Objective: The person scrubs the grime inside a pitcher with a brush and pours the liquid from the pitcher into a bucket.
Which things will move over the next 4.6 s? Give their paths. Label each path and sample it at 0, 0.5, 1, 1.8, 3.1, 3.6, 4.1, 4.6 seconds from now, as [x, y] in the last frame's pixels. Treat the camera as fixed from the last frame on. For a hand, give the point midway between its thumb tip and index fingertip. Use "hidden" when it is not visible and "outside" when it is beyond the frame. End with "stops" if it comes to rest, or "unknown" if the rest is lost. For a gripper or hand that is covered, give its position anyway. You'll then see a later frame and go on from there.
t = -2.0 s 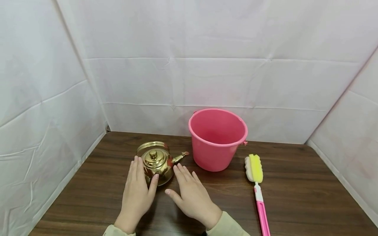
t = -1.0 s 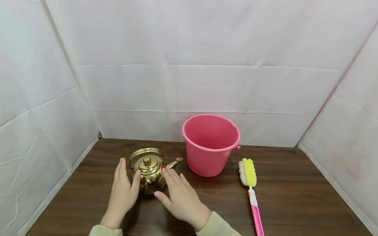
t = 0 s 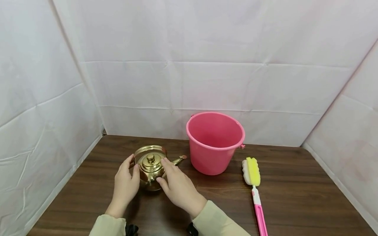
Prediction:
right hand: [162, 166] [161, 163] [159, 162] [155, 160] [150, 160] stops

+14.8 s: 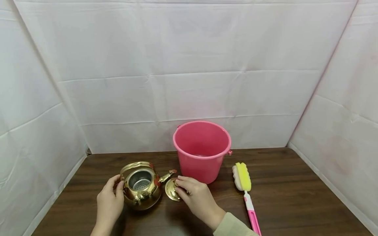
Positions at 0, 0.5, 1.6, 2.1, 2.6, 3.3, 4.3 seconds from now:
gold teapot lid: [175, 189] [177, 190] [182, 190] [183, 190] [185, 190] [187, 190] [190, 190]
right hand: [177, 183] [179, 183] [183, 184] [185, 184] [187, 184] [189, 183] [192, 183]

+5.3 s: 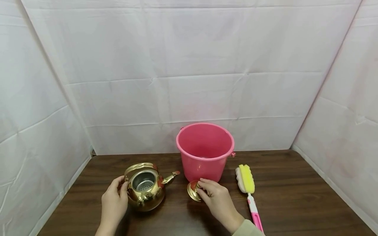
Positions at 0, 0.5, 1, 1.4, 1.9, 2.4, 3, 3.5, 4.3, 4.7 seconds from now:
gold teapot lid: [197, 191] [199, 190] [201, 189] [203, 189] [204, 190] [207, 191] [210, 192] [213, 193] [216, 195] [216, 196]
right hand: [198, 185] [200, 184] [202, 183] [204, 183] [205, 183] [208, 183] [211, 184] [213, 184] [215, 187] [217, 189]

